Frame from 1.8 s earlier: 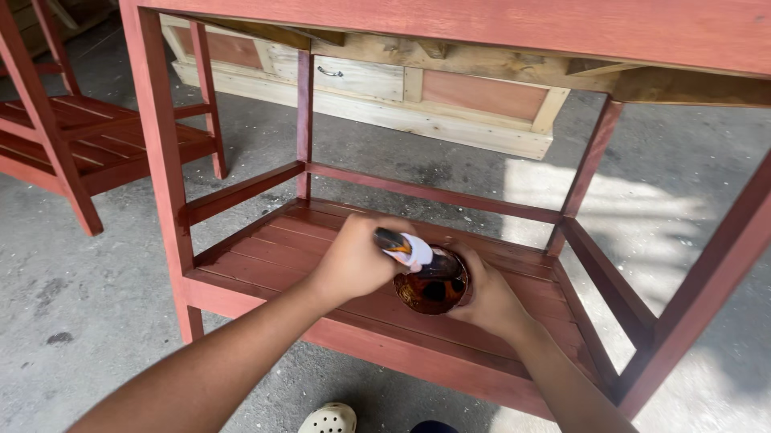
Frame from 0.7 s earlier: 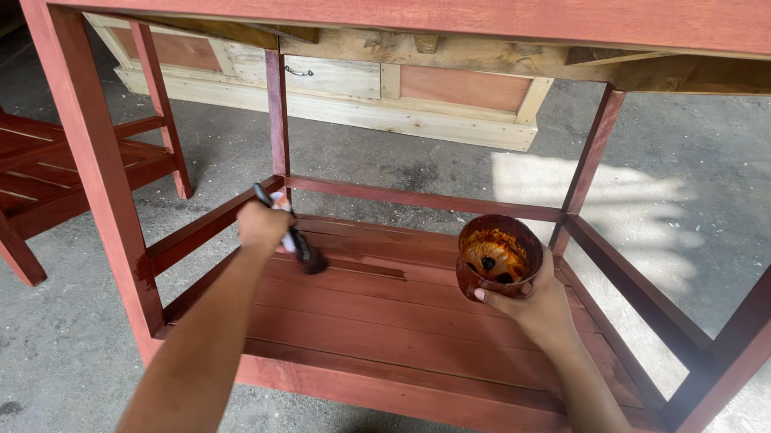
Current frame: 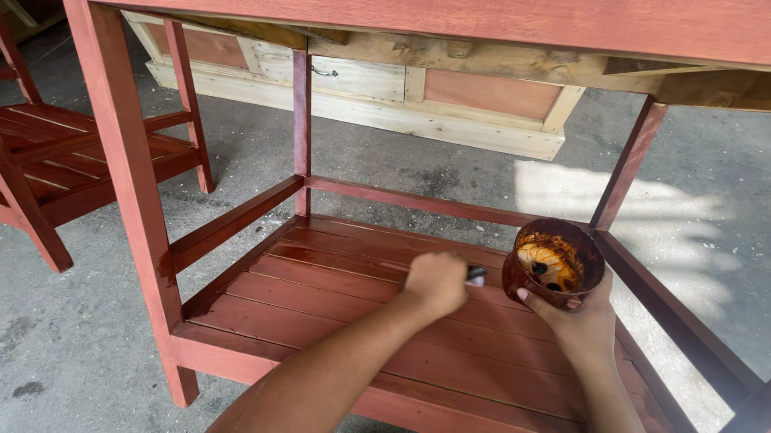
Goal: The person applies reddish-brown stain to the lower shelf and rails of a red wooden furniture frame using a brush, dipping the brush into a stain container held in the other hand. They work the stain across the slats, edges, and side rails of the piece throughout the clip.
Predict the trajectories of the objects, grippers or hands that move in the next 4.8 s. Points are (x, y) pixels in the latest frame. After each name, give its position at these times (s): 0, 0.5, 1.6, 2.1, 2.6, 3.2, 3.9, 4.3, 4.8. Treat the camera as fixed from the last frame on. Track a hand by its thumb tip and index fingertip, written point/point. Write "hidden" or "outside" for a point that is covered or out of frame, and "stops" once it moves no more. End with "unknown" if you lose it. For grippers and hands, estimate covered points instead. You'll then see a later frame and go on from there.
cloth-wrapped paintbrush: (472, 275) (323, 244) (384, 242) (484, 254) (326, 233) (440, 250) (548, 274) (435, 249) (567, 277)
plastic stain container: (553, 265) (540, 268) (563, 277) (623, 292) (628, 303) (652, 319) outside outside outside
left hand: (458, 281)/(457, 279) (346, 242)/(344, 242) (403, 238)/(402, 237) (488, 245)/(483, 237) (324, 219)/(319, 217) (442, 236)/(439, 234) (553, 256)/(545, 251) (439, 235)/(437, 232) (573, 263)/(566, 262)
right hand: (524, 292)/(582, 255) (513, 299)/(568, 260) (537, 314)/(589, 266) (590, 325)/(657, 285) (597, 337)/(667, 296) (619, 356)/(684, 305) outside outside/(739, 415) outside

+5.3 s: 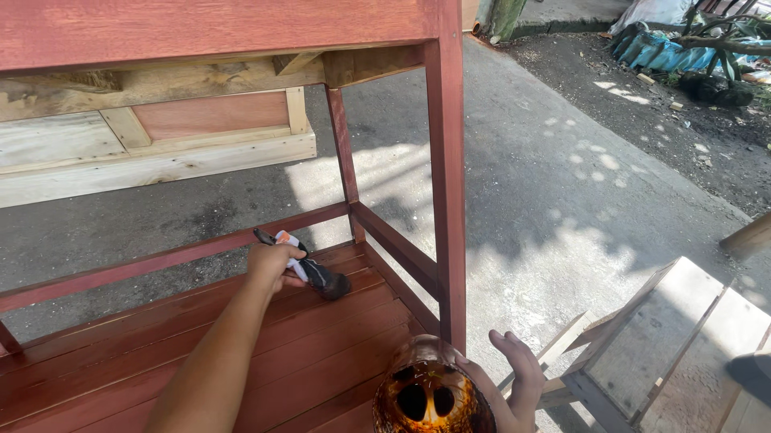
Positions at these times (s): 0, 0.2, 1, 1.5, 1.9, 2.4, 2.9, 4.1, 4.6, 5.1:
cloth-wrapped paintbrush: (304, 266) (342, 259) (326, 255) (332, 252) (254, 279) (344, 257) (225, 292) (209, 288) (154, 311) outside
plastic stain container: (431, 392) (437, 390) (447, 384) (458, 386) (478, 376) (494, 390) (427, 366) (385, 312) (343, 305) (327, 309)
left hand: (302, 251)/(298, 251) (340, 247)/(335, 249) (322, 240)/(317, 243) (333, 241)/(330, 243) (247, 265)/(245, 266) (343, 244)/(341, 247) (218, 280)/(214, 280) (204, 285)/(204, 272) (148, 312)/(148, 296) outside
right hand: (454, 378)/(460, 356) (457, 373)/(464, 353) (477, 361)/(484, 341) (494, 363)/(508, 338) (514, 346)/(517, 330) (542, 371)/(543, 355) (423, 382)/(454, 323) (362, 352)/(394, 298) (323, 346)/(363, 289) (309, 353)/(350, 288)

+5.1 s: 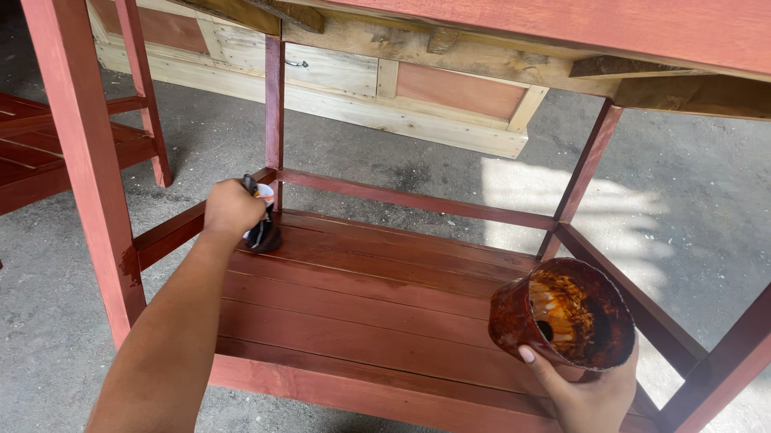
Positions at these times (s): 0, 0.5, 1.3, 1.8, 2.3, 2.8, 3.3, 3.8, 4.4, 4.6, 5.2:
cloth-wrapped paintbrush: (261, 216) (300, 210) (461, 246) (293, 192) (375, 214) (512, 239) (418, 191) (468, 303) (491, 333) (481, 330) (363, 231)
plastic stain container: (561, 318) (572, 326) (635, 352) (512, 286) (561, 258) (616, 302) (502, 279) (454, 304) (482, 343) (472, 326) (525, 291)
left hand: (264, 207)/(258, 200) (299, 216)/(300, 206) (465, 237)/(460, 221) (292, 200)/(290, 190) (368, 217)/(376, 211) (516, 247)/(515, 240) (422, 192)/(410, 176) (448, 308)/(471, 294) (472, 332)/(484, 322) (463, 335)/(468, 315) (368, 221)/(357, 208)
right hand: (527, 346)/(595, 311) (534, 353)/(607, 319) (589, 374)/(671, 347) (491, 326)/(535, 277) (535, 297)/(589, 244) (584, 345)/(632, 305) (485, 317)/(531, 260) (418, 331)/(454, 245) (437, 360)/(470, 276) (433, 359)/(464, 274) (499, 320)/(544, 275)

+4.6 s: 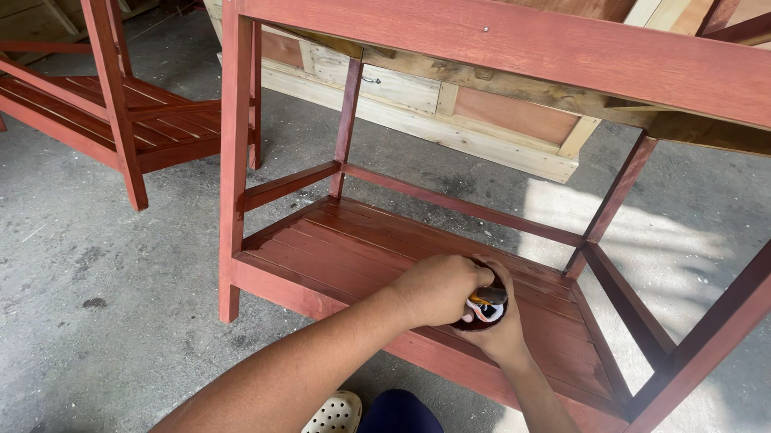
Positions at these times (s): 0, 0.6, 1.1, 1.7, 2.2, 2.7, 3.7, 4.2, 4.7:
cloth-wrapped paintbrush: (485, 306) (402, 214) (368, 232) (444, 256) (434, 256) (333, 216) (342, 228) (464, 262) (335, 216)
plastic stain container: (481, 304) (535, 287) (538, 315) (530, 319) (535, 326) (522, 317) stops
left hand: (470, 307)/(477, 292) (406, 206)/(400, 196) (374, 226)/(365, 219) (433, 261)/(432, 258) (437, 248)/(428, 244) (325, 229)/(329, 216) (339, 230)/(336, 227) (454, 266)/(455, 263) (338, 220)/(333, 219)
right hand: (444, 326)/(480, 261) (507, 306)/(556, 277) (503, 322)/(569, 309) (491, 325)/(567, 324) (495, 333)/(572, 333) (484, 331)/(548, 321) (484, 339)/(545, 323) stops

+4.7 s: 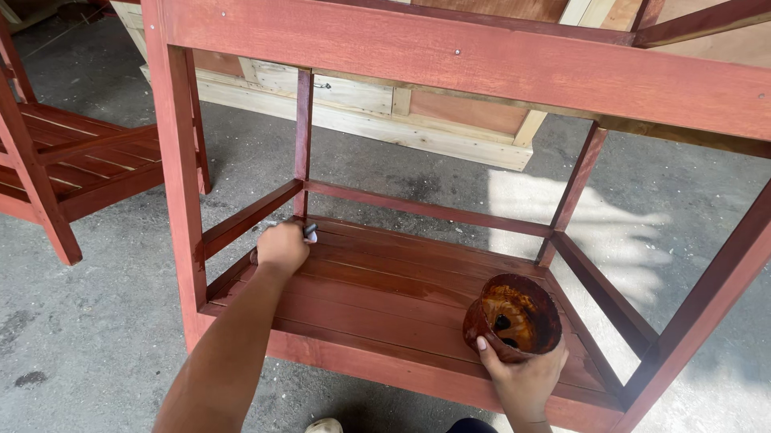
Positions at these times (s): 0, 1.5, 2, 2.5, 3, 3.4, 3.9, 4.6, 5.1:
cloth-wrapped paintbrush: (305, 236) (452, 262) (369, 256) (528, 288) (337, 244) (422, 261) (559, 290) (507, 273) (529, 281)
plastic stain container: (512, 320) (556, 329) (587, 349) (587, 361) (614, 376) outside outside outside outside
left hand: (308, 240)/(302, 238) (453, 252)/(444, 249) (372, 247)/(367, 242) (536, 286)/(529, 276) (338, 238)/(336, 232) (425, 253)/(423, 248) (567, 283)/(554, 276) (513, 263)/(507, 263) (537, 271)/(528, 271)
right hand: (480, 341)/(533, 320) (519, 342)/(586, 331) (551, 363)/(606, 350) (552, 375)/(609, 367) (579, 393)/(629, 377) outside outside outside outside

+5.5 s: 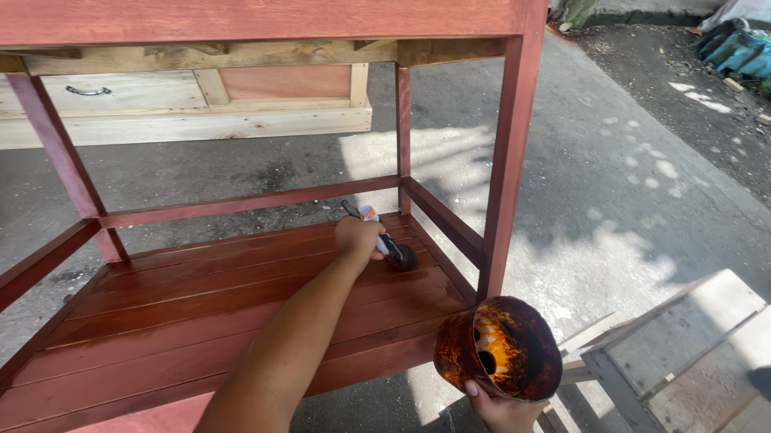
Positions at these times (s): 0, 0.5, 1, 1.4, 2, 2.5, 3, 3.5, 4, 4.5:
cloth-wrapped paintbrush: (379, 238) (237, 259) (342, 237) (405, 231) (167, 272) (238, 270) (320, 341) (240, 324) (194, 291) (111, 298)
plastic stain container: (499, 350) (475, 325) (481, 339) (489, 347) (435, 319) (344, 311) (317, 342) (298, 315) (379, 265) (376, 270)
left hand: (382, 226)/(376, 227) (237, 250)/(230, 249) (343, 228)/(338, 227) (406, 220)/(399, 224) (166, 261)/(156, 263) (232, 301)/(216, 263) (305, 350)/(319, 329) (248, 342)/(239, 313) (183, 278)/(183, 280) (97, 277)/(88, 282)
right hand: (469, 377)/(508, 343) (446, 357)/(483, 322) (450, 366)/(491, 330) (458, 375)/(495, 345) (406, 356)/(447, 304) (322, 353)/(365, 267) (277, 391)/(311, 286) (280, 363)/(313, 272) (351, 291)/(404, 246) (346, 297)/(400, 256)

